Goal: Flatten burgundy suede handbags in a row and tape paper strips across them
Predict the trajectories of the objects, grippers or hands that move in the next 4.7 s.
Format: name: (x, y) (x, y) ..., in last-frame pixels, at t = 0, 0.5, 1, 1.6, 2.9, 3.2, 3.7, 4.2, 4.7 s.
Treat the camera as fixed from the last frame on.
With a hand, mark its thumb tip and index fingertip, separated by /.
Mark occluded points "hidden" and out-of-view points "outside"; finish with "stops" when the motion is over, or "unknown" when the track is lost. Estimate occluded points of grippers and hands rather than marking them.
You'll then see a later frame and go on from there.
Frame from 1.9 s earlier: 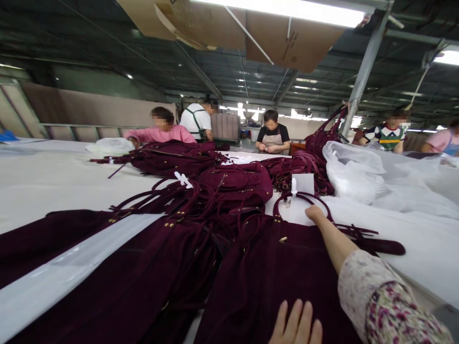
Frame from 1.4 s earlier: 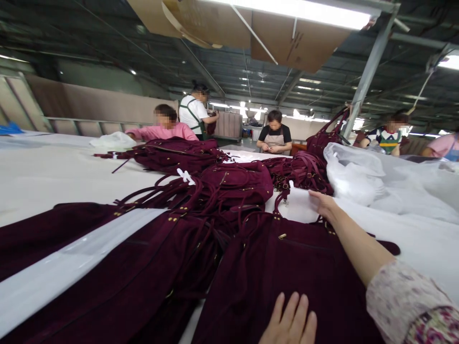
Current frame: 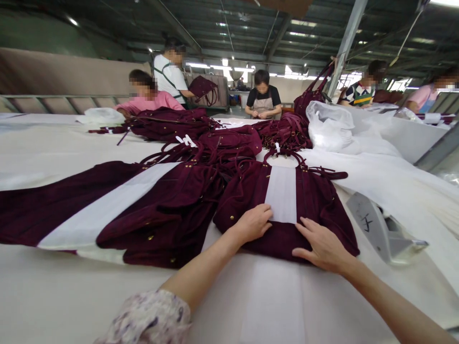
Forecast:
burgundy suede handbag: (285, 215) (284, 211) (284, 209) (285, 201) (285, 200) (285, 200) (284, 196) stops
white paper strip: (282, 194) (287, 144) stops
left hand: (271, 225)/(272, 219) (261, 258)/(263, 220) (259, 255)/(258, 233) (263, 229)/(268, 218) (282, 235)/(285, 224) (282, 228)/(286, 218) (288, 207)/(286, 204) (283, 208)/(282, 206) (282, 206)/(282, 205)
right hand: (294, 249)/(296, 223) (305, 261)/(305, 233) (303, 261)/(302, 239) (310, 234)/(304, 230) (300, 231)/(295, 224) (296, 229)/(292, 224) (293, 217)/(297, 210) (320, 217)/(312, 210) (327, 208)/(325, 204)

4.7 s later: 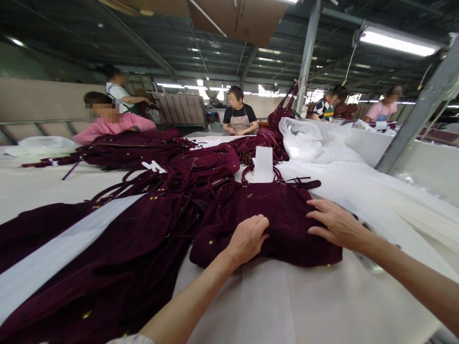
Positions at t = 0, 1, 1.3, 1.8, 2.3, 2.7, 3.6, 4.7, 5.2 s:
left hand: (266, 234)/(265, 233) (271, 242)/(266, 220) (274, 252)/(269, 227) (270, 223)/(262, 219) (293, 235)/(287, 228) (294, 235)/(291, 240) (304, 249)/(297, 240) (302, 251)/(306, 252) (307, 255)/(303, 257)
right hand: (311, 230)/(308, 224) (320, 237)/(311, 228) (320, 235)/(312, 229) (310, 228)/(311, 226) (322, 229)/(317, 227) (330, 235)/(318, 230) (316, 255)/(314, 233) (327, 243)/(322, 245) (335, 245)/(324, 232)

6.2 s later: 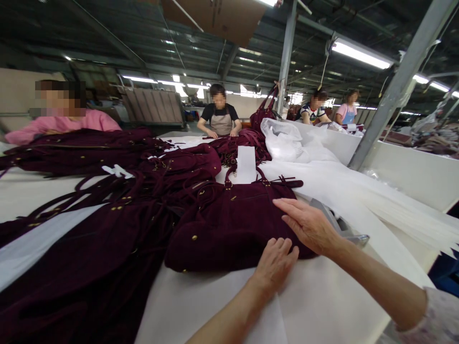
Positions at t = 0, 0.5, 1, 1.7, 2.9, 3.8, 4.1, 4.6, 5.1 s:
burgundy suede handbag: (244, 225) (245, 228) (254, 235) (261, 234) stops
left hand: (294, 256)/(298, 252) (287, 261)/(289, 256) (285, 275)/(288, 271) (207, 252)/(210, 242) (222, 283)/(226, 281) (215, 272)/(228, 244) (217, 251)/(217, 251) (200, 269)/(202, 270) (243, 250)/(239, 240)
right hand: (290, 221)/(278, 207) (295, 241)/(291, 224) (272, 232)/(265, 217) (269, 241)/(262, 225) (266, 245)/(259, 229) (264, 248)/(258, 232) (264, 248)/(258, 232) (264, 259)/(256, 232) (261, 275)/(251, 234)

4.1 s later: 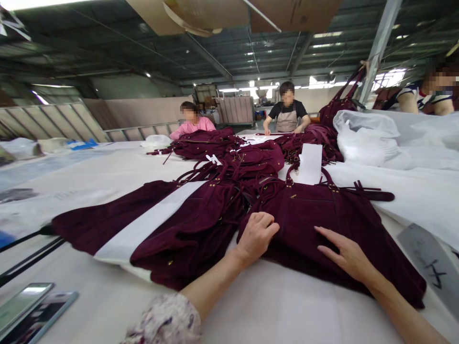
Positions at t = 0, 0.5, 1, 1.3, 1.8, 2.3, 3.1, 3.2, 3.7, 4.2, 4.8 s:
burgundy suede handbag: (323, 229) (322, 228) (320, 231) (315, 228) (312, 235) (319, 240) (319, 242) (321, 241) (320, 239) (324, 241) (317, 230)
left hand: (275, 233)/(275, 232) (260, 241)/(262, 242) (301, 241)/(297, 230) (302, 268)/(315, 254) (300, 270)/(307, 257) (269, 215)/(256, 223) (240, 247)/(247, 239) (242, 243)/(247, 237) (255, 219)/(255, 223) (243, 231)/(245, 231) (269, 215)/(271, 204)
right hand: (322, 248)/(316, 229) (321, 259)/(315, 229) (316, 273)/(309, 229) (316, 276)/(310, 229) (289, 227)/(287, 200) (277, 254)/(273, 225) (278, 263)/(269, 230) (280, 262)/(267, 233) (282, 265)/(262, 243) (284, 268)/(260, 249) (275, 266)/(255, 246)

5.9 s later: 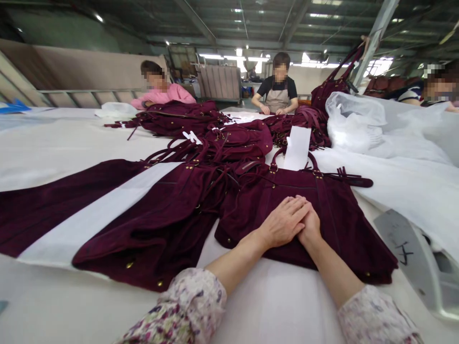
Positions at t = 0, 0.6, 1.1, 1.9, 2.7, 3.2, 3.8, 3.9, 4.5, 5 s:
burgundy suede handbag: (301, 222) (286, 214) (269, 211) (284, 215) (294, 222) (296, 223) (299, 231) (301, 229) stops
white paper strip: (297, 149) (297, 149) (294, 165) (289, 197) (296, 222) (296, 222) (296, 222) (296, 222) (301, 251) (299, 231)
left hand: (304, 220)/(310, 204) (303, 233)/(301, 226) (302, 241)/(296, 232) (284, 219)/(293, 208) (290, 266)/(295, 238) (289, 261)/(294, 238) (293, 265)/(297, 242) (294, 266)/(297, 242) (287, 264)/(295, 246) (280, 242)/(278, 248)
right hand: (298, 202)/(292, 193) (298, 208)/(294, 205) unknown

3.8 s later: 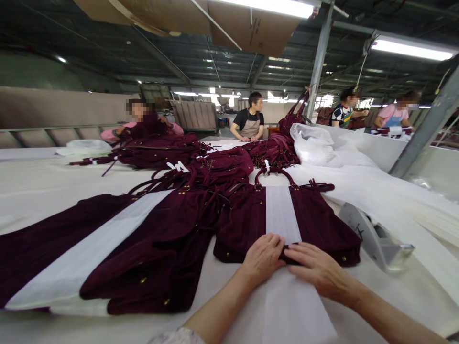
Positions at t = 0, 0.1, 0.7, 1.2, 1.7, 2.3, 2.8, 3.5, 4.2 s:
white paper strip: (283, 222) (283, 222) (289, 239) (285, 225) (284, 223) (282, 223) (282, 223) (286, 216) (285, 213)
left hand: (288, 263)/(287, 242) (288, 263)/(287, 242) (282, 262)/(286, 245) (274, 244)/(272, 251) (273, 237)/(270, 231) (271, 234)/(268, 227) (269, 232)/(264, 224) (286, 226)/(285, 220) (283, 223)/(283, 216)
right hand: (300, 275)/(294, 275) (300, 271)/(298, 272) (305, 258)/(296, 253) (298, 245)/(307, 254) (299, 243)/(292, 232) (294, 240)/(292, 243) unknown

